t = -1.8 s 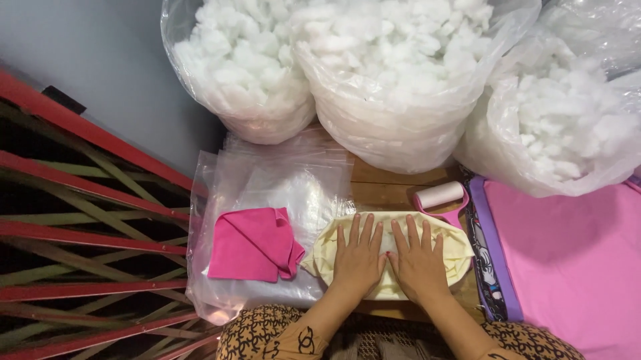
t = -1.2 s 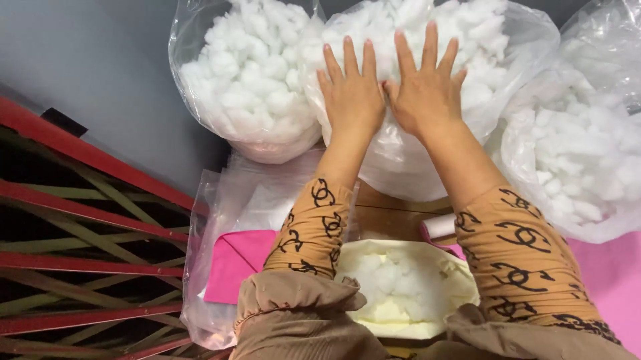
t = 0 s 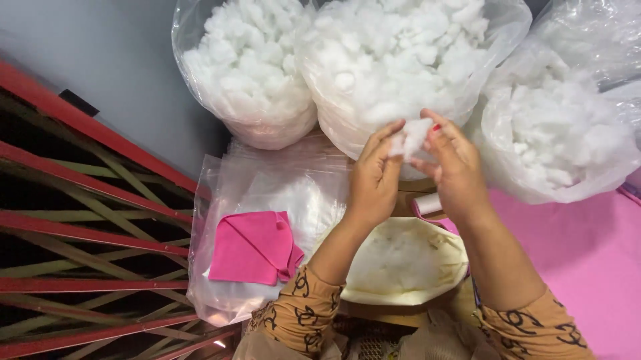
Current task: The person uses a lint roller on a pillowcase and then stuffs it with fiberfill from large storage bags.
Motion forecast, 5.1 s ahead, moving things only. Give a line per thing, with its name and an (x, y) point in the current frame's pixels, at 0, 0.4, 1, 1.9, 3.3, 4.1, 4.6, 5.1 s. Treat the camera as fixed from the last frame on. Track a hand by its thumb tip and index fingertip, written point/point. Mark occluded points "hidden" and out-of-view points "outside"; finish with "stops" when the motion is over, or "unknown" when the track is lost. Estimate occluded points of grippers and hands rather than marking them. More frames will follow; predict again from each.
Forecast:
tuft of white fiberfill: (412, 138) (390, 201) (394, 243) (408, 243) (432, 268) (407, 271) (416, 258) (396, 263)
left hand: (398, 150)/(412, 134) (375, 209)/(384, 221) (353, 216)/(377, 236) (387, 256)/(392, 242) (361, 276)/(375, 247) (396, 270)/(397, 251) (402, 272)/(396, 250) (376, 253)/(377, 244)
right hand: (430, 129)/(421, 113) (404, 210)/(402, 192) (402, 255)/(399, 232) (425, 246)/(420, 233) (420, 269)/(416, 270) (405, 293)/(396, 228) (431, 244)/(424, 213) (427, 253)/(421, 228)

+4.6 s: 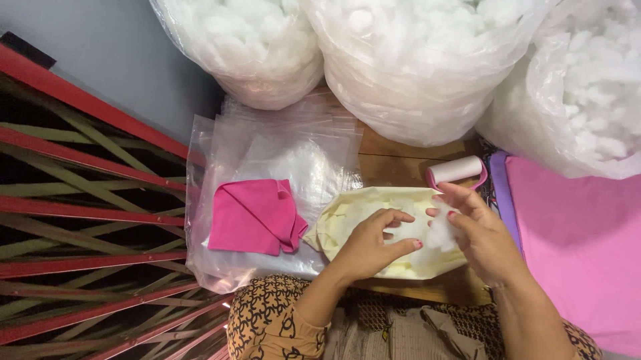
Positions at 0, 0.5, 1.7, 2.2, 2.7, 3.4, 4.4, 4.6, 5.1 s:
tuft of white fiberfill: (433, 232) (409, 237) hidden hidden hidden hidden hidden hidden hidden
tuft of white fiberfill: hidden hidden hidden hidden outside (380, 214) (402, 228) (416, 224) (427, 227)
left hand: (417, 247)/(410, 223) (388, 226)/(389, 216) (390, 0)/outside unknown
right hand: (450, 218)/(444, 183) (445, 227)/(440, 200) (416, 7)/outside unknown

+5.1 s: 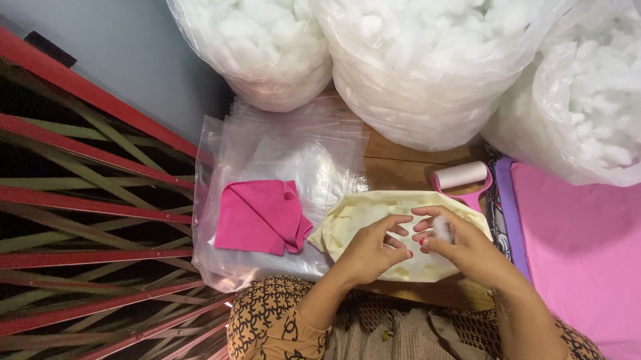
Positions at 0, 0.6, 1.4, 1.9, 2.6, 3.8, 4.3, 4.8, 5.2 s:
tuft of white fiberfill: (433, 231) (398, 227) hidden hidden hidden hidden hidden hidden hidden
tuft of white fiberfill: hidden hidden hidden hidden hidden outside (405, 201) (408, 222) (411, 223)
left hand: (406, 255)/(409, 222) (375, 238)/(373, 229) (392, 249)/(391, 218) (420, 237)/(409, 206) (391, 228)/(387, 207) outside (402, 200)/(402, 183) (403, 245)/(399, 203) (361, 219)/(372, 199)
right hand: (426, 242)/(417, 213) (410, 256)/(400, 239) (416, 231)/(404, 209) (437, 201)/(416, 184) (416, 229)/(413, 201) unknown

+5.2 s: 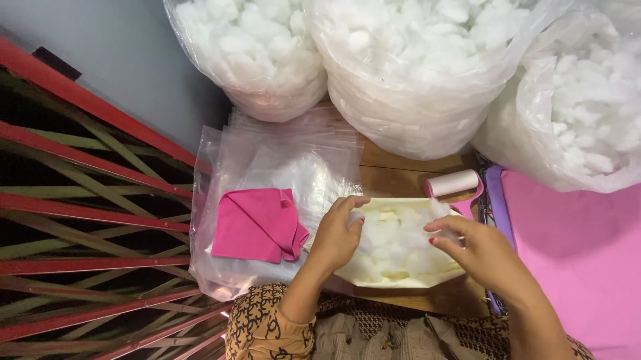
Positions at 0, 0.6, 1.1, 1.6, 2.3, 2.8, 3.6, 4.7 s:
tuft of white fiberfill: (406, 226) (400, 239) (404, 232) (386, 238) (389, 239) (414, 238) (425, 239) hidden
left hand: (357, 223)/(368, 203) (395, 235)/(397, 225) (371, 221)/(372, 221) (372, 204)/(376, 203) (381, 218)/(388, 205) (386, 228)/(392, 221) (399, 250)/(398, 234) (371, 245)/(383, 213)
right hand: (438, 243)/(432, 232) (433, 245)/(425, 251) (456, 224)/(442, 213) (421, 228)/(411, 211) (385, 260)/(386, 229) (448, 241)/(442, 233) (465, 243)/(459, 232) (393, 243)/(393, 214)

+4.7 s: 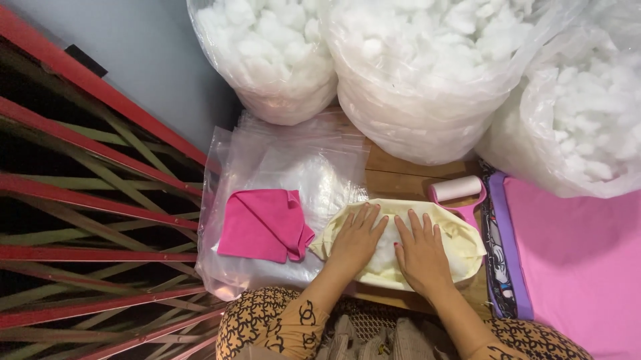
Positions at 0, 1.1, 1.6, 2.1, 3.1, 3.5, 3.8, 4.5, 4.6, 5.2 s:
tuft of white fiberfill: hidden hidden outside (414, 173) (393, 219) (399, 225) (392, 223) (410, 221) stops
left hand: (374, 248)/(386, 217) (399, 8)/(396, 10) outside (396, 166)/(407, 148) (376, 224)/(369, 209) (382, 229)/(373, 216) (376, 226)/(364, 214) (375, 232)/(373, 206) (376, 232)/(375, 206) (371, 243)/(379, 217)
right hand: (396, 246)/(396, 218) (437, 27)/(438, 23) outside (419, 195)/(417, 185) (455, 226)/(454, 199) (430, 237)/(435, 198) (437, 236)/(433, 219) (465, 218)/(467, 215) (451, 222)/(450, 210) (452, 222)/(458, 215)

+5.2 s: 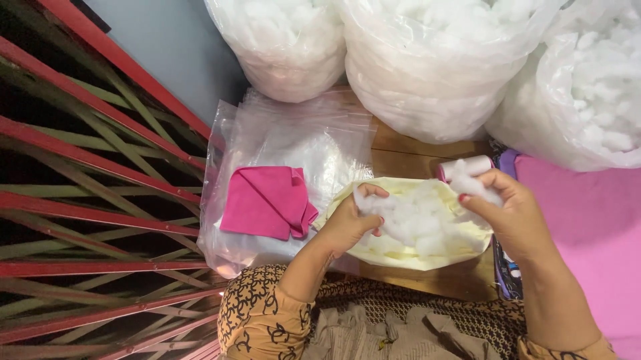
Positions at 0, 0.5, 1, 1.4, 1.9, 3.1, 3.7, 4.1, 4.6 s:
tuft of white fiberfill: (421, 203) (392, 211) (383, 211) (423, 202) (390, 217) (392, 211) (413, 219) stops
left hand: (378, 225)/(385, 198) (382, 215)/(384, 191) (381, 220)/(381, 196) (381, 210)/(381, 196) (390, 235)/(388, 211) (401, 228)/(392, 194) (406, 229)/(405, 205) (390, 227)/(389, 210) (400, 234)/(401, 202)
right hand: (462, 202)/(469, 195) (415, 225)/(408, 208) (403, 225)/(401, 209) (441, 217)/(433, 195) (389, 234)/(386, 202) (408, 220)/(402, 204) (424, 219)/(421, 196) (430, 230)/(425, 196) (421, 219)/(417, 192)

